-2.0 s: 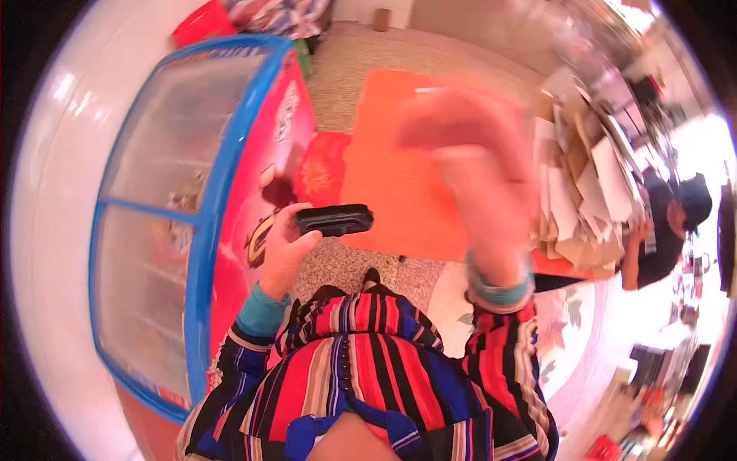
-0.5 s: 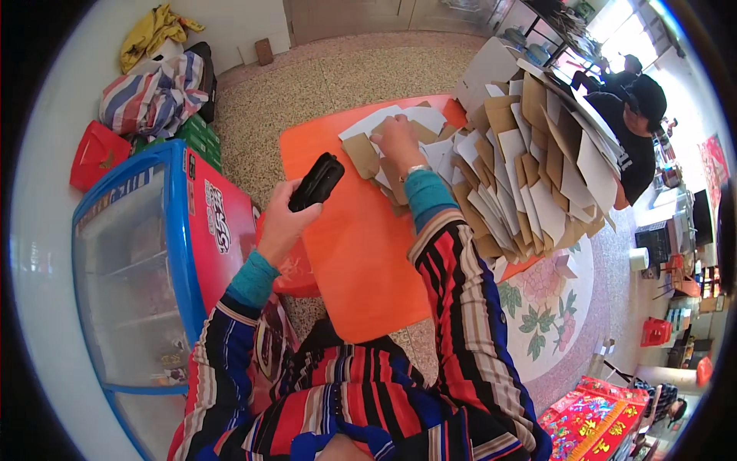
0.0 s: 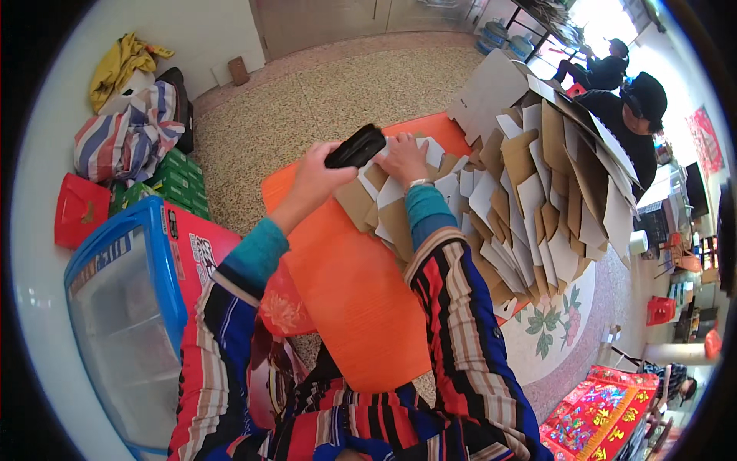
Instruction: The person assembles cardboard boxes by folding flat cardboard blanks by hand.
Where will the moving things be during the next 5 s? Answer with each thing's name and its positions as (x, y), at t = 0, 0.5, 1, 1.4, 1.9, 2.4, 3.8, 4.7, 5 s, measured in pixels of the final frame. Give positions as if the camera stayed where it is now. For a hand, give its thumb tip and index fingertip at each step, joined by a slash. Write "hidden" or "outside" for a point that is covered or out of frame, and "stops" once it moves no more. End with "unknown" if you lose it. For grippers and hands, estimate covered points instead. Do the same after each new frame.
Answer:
black glasses case: (356, 149) (421, 136) (438, 143) stops
red plastic stool: (282, 302) (282, 302) (282, 302) (282, 302) (282, 302) (284, 294) (258, 275) hidden hidden
small heap of flat cardboard blanks: (386, 190) (390, 215) stops
left hand: (349, 171)/(342, 149) (413, 145)/(405, 132) (429, 155)/(423, 138) (333, 177)/(333, 160) (281, 383)/(282, 383) (314, 330)/(294, 312) (267, 255)/(267, 246) (252, 164)/(256, 167) (278, 142)/(282, 147)
right hand: (373, 155)/(391, 142) (350, 194)/(361, 172) (344, 288)/(342, 268) (390, 353)/(392, 337) (395, 344)/(396, 329) (396, 346)/(394, 330) (400, 343)/(408, 332) (394, 339)/(419, 328) (408, 341)/(436, 341)

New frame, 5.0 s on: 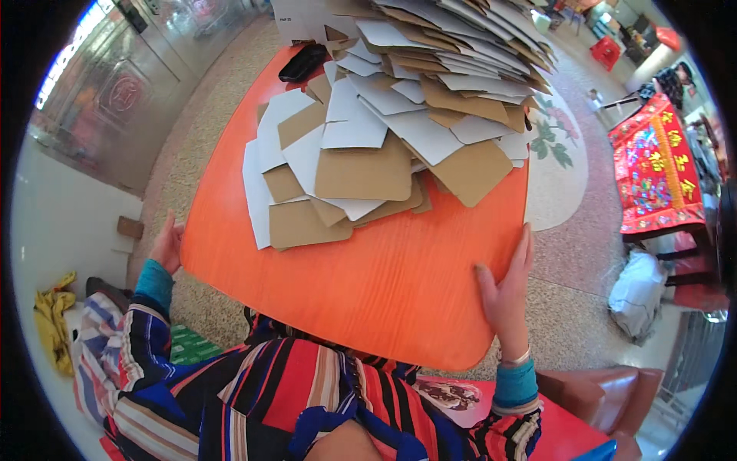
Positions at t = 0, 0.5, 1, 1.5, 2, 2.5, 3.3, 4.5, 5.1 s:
white folding cardboard box: hidden hidden hidden hidden hidden hidden hidden outside (213, 45)
orange table: (357, 236) (356, 223) (358, 218) (358, 218) (349, 212) (338, 217) (315, 243) stops
left hand: (184, 234)/(193, 233) (211, 213)/(215, 211) (219, 212)/(221, 210) (217, 219)/(220, 215) (224, 209)/(228, 207) (227, 210)/(224, 192) (323, 2)/outside outside (122, 71)/(131, 51)
right hand: (476, 264)/(502, 233) (505, 256)/(499, 268) (507, 245)/(501, 256) (507, 251)/(500, 256) (514, 244)/(505, 252) (517, 238)/(516, 251) (499, 147)/(505, 128) (501, 195)/(498, 180) (463, 194)/(512, 149)

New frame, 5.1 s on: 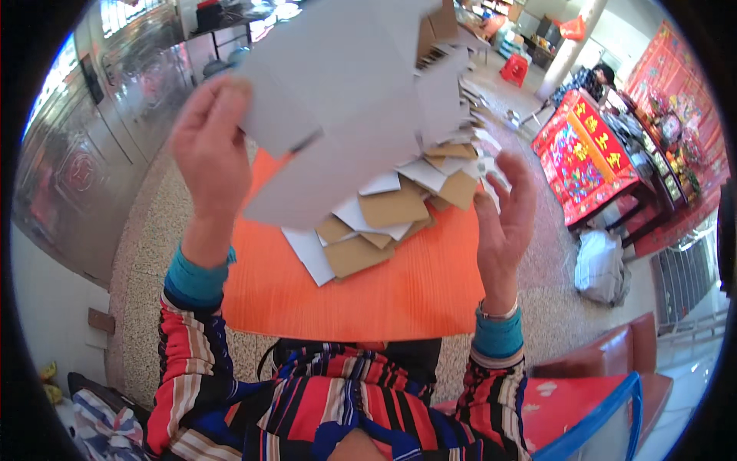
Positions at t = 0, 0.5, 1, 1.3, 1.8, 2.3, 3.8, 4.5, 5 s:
white folding cardboard box: (340, 104) (414, 248) (465, 260) (447, 260) (454, 267) (449, 266) (457, 267) (455, 269) (444, 271)
left hand: (236, 95)/(242, 80) (340, 226)/(347, 218) (407, 240)/(422, 212) (416, 220)/(432, 204) (428, 225)/(452, 213) (322, 146)/(313, 138) (429, 254)/(448, 230) (442, 278)/(439, 247) (441, 270)/(440, 234)
right hand: (481, 193)/(500, 164) (481, 263)/(492, 244) (495, 261)/(490, 259) (485, 268)/(481, 269) (488, 271)/(492, 271) (473, 267)/(489, 264) (485, 295)/(486, 273) (471, 277)/(475, 253) (456, 288)/(466, 260)

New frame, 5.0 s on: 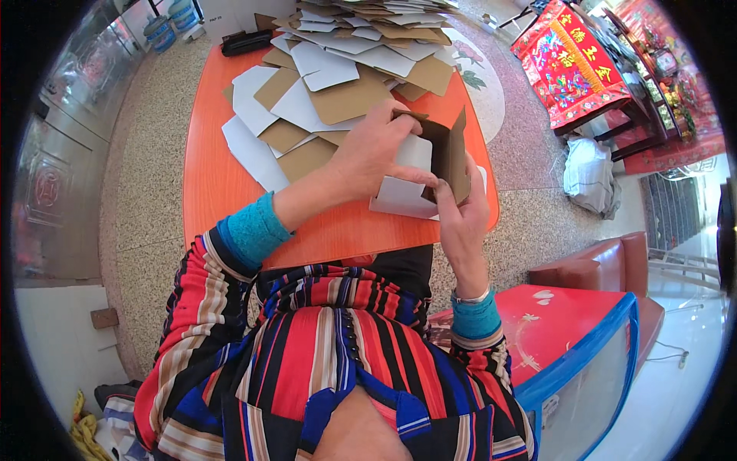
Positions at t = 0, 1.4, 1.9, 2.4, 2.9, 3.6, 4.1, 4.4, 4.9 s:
white folding cardboard box: (426, 167) (444, 163) (425, 180) (440, 174) (423, 190) (504, 152) (455, 168) (458, 170) (457, 175)
left hand: (422, 166)/(418, 124) (429, 171)/(411, 150) (445, 138)/(428, 144) (388, 115)/(404, 101) (398, 182)/(404, 143) (477, 165)/(501, 110) (423, 181)/(440, 129) (431, 185)/(451, 127) (427, 188)/(459, 135)
right hand: (442, 187)/(452, 153) (482, 197)/(506, 157) (483, 166)/(480, 130) (485, 184)/(490, 176) (453, 187)/(452, 183) (532, 185)/(537, 168) (506, 182)/(491, 174) (520, 164)/(505, 156) (511, 153)/(498, 136)

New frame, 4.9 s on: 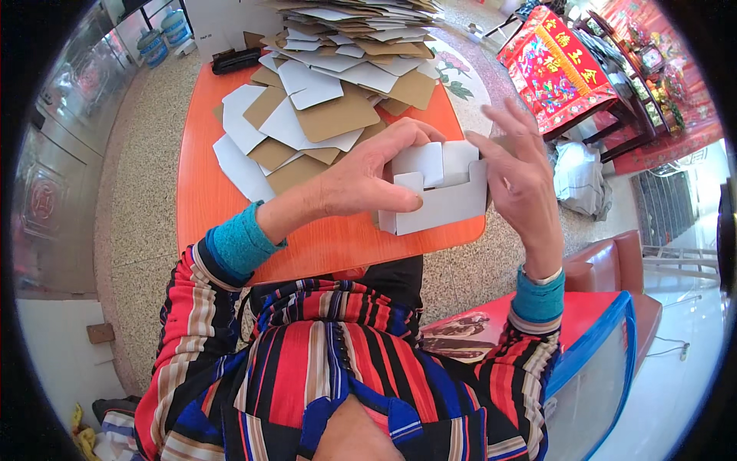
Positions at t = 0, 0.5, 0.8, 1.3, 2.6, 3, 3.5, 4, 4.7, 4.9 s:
white folding cardboard box: (438, 187) (437, 177) (432, 177) (433, 194) (425, 196) (424, 202) (425, 202) (421, 202) (421, 213) (422, 215)
left hand: (408, 201)/(439, 147) (412, 186)/(430, 131) (408, 161)/(425, 122) (416, 171)/(429, 138) (390, 199)/(395, 168) (384, 203)/(392, 165) (397, 200)/(403, 157) (403, 208)/(407, 157) (406, 211)/(419, 160) (404, 208)/(421, 174)
right hand: (491, 162)/(477, 146) (482, 146)/(477, 142) (479, 137)/(476, 136) (472, 142)/(470, 146) (451, 177)/(453, 163) (449, 185)/(453, 173) (454, 187)/(451, 159) (446, 192)/(447, 147) (453, 197)/(443, 156) (453, 202)/(436, 168)

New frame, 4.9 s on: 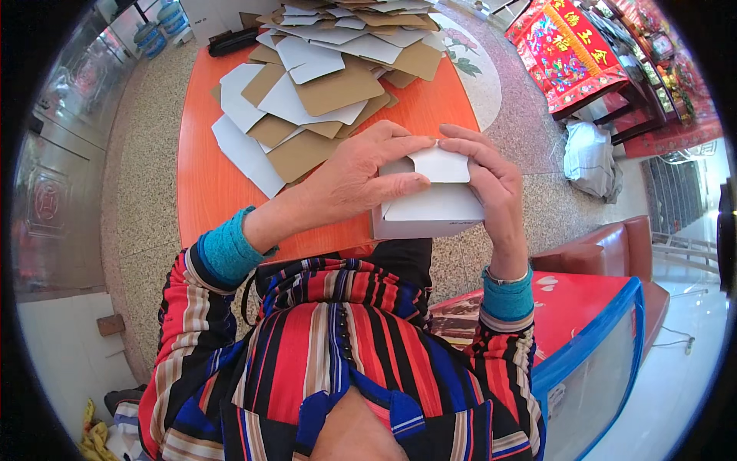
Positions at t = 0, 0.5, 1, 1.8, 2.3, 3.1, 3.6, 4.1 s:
white folding cardboard box: (430, 190) (426, 193) (434, 194) (437, 192) (428, 176) (422, 135) (402, 129) (432, 162)
left hand: (410, 183)/(427, 147) (412, 175)/(431, 142) (406, 212)/(436, 156) (408, 222)/(431, 140) (412, 198)/(428, 132) (387, 140)/(391, 110) (355, 117)/(410, 131) (378, 134)/(411, 148)
right hand: (463, 177)/(444, 141) (457, 188)/(438, 148) (454, 191)/(453, 144) (438, 234)/(476, 143) (422, 218)/(452, 152) (486, 167)/(480, 141) (476, 146)/(500, 91) (462, 157)/(465, 127)

